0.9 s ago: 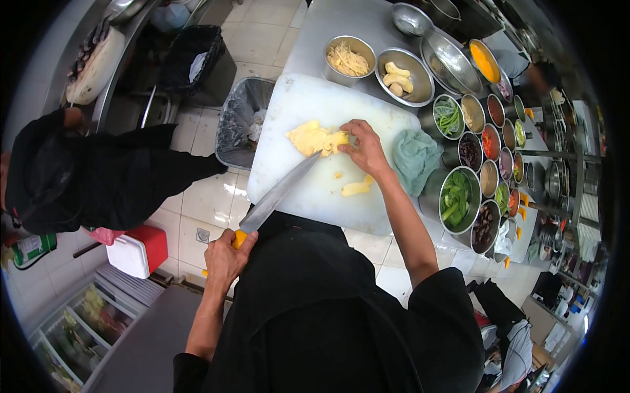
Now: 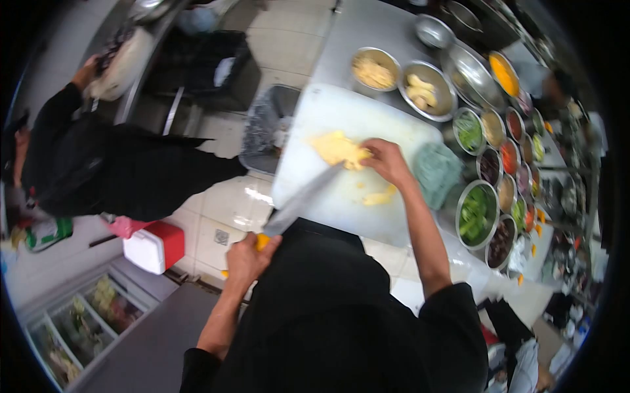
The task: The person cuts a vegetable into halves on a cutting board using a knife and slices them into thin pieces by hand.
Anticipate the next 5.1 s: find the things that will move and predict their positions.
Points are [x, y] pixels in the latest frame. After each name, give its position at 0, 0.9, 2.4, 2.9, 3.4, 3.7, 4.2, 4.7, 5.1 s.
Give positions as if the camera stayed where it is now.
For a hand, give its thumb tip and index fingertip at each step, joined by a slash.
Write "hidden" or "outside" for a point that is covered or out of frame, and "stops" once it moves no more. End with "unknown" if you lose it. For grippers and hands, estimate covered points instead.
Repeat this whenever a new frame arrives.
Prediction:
chef's knife with yellow handle: [296, 203] [298, 197] [289, 188] [281, 181] [247, 185] [260, 189] [269, 189] [281, 181] [255, 172]
pile of ginger slices: [340, 149] [345, 151] [357, 149] [364, 146] [364, 146] [343, 147] [347, 155] stops
long ginger slice: [376, 198] [377, 198] [368, 159] stops
oval ginger end piece: [391, 189] [391, 189] [391, 189] [390, 188] [285, 123] hidden hidden hidden hidden
tiny ginger scrap: [360, 185] [360, 185] [360, 185] [360, 185] hidden hidden hidden [359, 189] [264, 127]
left hand: [278, 238]/[257, 247] [269, 234]/[249, 248] [265, 229]/[251, 241] [257, 227]/[245, 244] [234, 235]/[229, 255] [245, 236]/[240, 255] [251, 235]/[245, 255] [259, 225]/[250, 243] [235, 220]/[230, 239]
right hand: [362, 164]/[362, 149] [381, 204]/[383, 189] [373, 160]/[370, 151] [384, 195]/[384, 184] [306, 123]/[302, 108] [322, 157]/[317, 135] [325, 165]/[323, 151] [360, 190]/[363, 186] [288, 137]/[288, 128]

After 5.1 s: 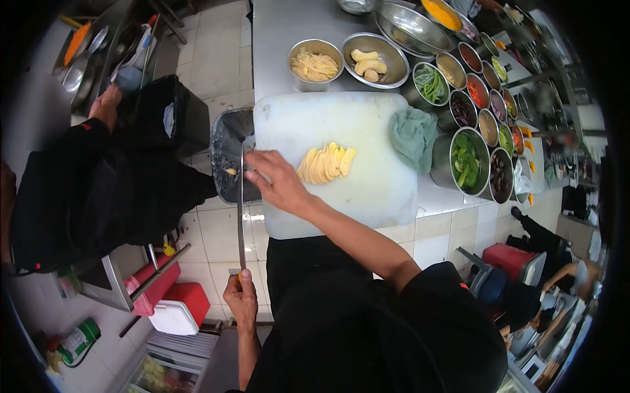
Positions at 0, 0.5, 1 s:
chef's knife with yellow handle: [241, 214] [263, 214] [261, 205]
pile of ginger slices: [326, 163] [316, 166] [307, 169]
left hand: [244, 269]/[247, 287] [251, 263]/[251, 278] [247, 253]/[246, 269]
right hand: [258, 171]/[253, 162] [311, 181]/[325, 143] [295, 184]/[312, 144]

